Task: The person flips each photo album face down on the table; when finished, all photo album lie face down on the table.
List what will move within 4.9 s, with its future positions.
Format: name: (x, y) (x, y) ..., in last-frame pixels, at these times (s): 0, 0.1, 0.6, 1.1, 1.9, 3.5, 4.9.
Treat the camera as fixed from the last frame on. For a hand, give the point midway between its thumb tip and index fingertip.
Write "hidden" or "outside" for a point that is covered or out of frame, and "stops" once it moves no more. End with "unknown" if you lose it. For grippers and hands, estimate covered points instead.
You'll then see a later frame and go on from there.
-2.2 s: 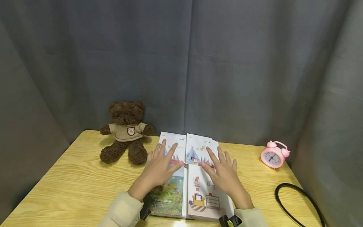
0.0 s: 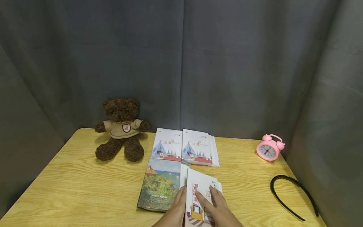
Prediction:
white photo album with beige spine: (202, 199) (202, 199) (198, 197) (204, 196) (206, 199) (217, 208) (217, 209)
left hand: (192, 196) (192, 194) (201, 197) (210, 202) (203, 201) (208, 212) (155, 191)
right hand: (196, 203) (195, 201) (197, 198) (202, 195) (202, 201) unknown

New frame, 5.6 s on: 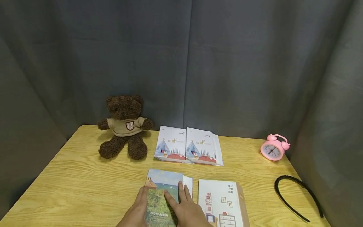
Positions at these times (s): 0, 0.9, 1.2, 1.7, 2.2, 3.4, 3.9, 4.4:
green landscape photo album: (164, 198) (161, 194) (163, 192) (170, 189) (170, 189) (167, 198) (164, 202) (165, 202)
left hand: (156, 199) (156, 191) (165, 191) (178, 194) (170, 194) (163, 203) (160, 209) (165, 204)
right hand: (166, 204) (162, 197) (163, 193) (166, 192) (165, 193) (177, 203) (176, 211) unknown

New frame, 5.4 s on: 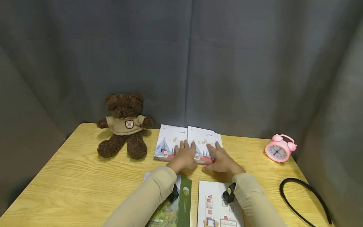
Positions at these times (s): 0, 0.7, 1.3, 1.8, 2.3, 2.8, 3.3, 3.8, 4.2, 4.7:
white tent photo album with blue spine: (203, 145) (204, 150) (206, 154) (210, 154) (211, 152) (212, 151) (216, 151) stops
left hand: (195, 150) (196, 155) (197, 159) (201, 157) (205, 151) (218, 153) (221, 155) (212, 161) (216, 160) (210, 158)
right hand: (205, 153) (208, 158) (210, 163) (209, 161) (208, 154) (211, 151) (214, 151) (212, 152) (212, 152) (216, 153)

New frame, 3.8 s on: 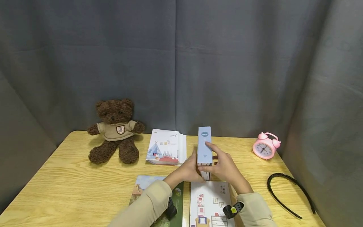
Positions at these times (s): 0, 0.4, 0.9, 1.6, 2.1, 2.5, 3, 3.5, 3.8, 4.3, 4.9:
white tent photo album with blue spine: (205, 152) (204, 152) (206, 151) (206, 156) (205, 160) stops
white tent photo album with blue spine: (164, 146) (164, 146) (164, 146) (164, 146) (164, 146) (164, 146) (164, 146) (165, 146) (166, 147) (164, 150) (162, 154)
left hand: (203, 161) (206, 160) (201, 159) (198, 168) (199, 171) (198, 171) (167, 145) (158, 150) (156, 150) (154, 155) (153, 159)
right hand: (202, 152) (201, 152) (206, 152) (215, 159) (218, 167) (216, 168) (193, 146) (169, 155) (169, 156) (167, 158) (166, 161)

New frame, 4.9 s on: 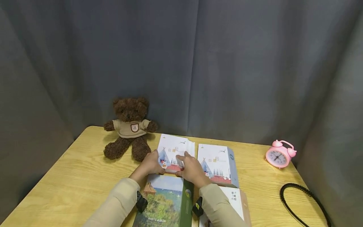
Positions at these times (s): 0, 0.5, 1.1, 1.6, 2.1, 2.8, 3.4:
white tent photo album with blue spine: (173, 154) (173, 151) (180, 147) (183, 147) (181, 148) (181, 146) (178, 155)
left hand: (164, 159) (165, 153) (179, 150) (183, 152) (186, 158) (185, 153) (175, 160)
right hand: (177, 162) (174, 159) (176, 149) (180, 149) (178, 149) (179, 146) (185, 157)

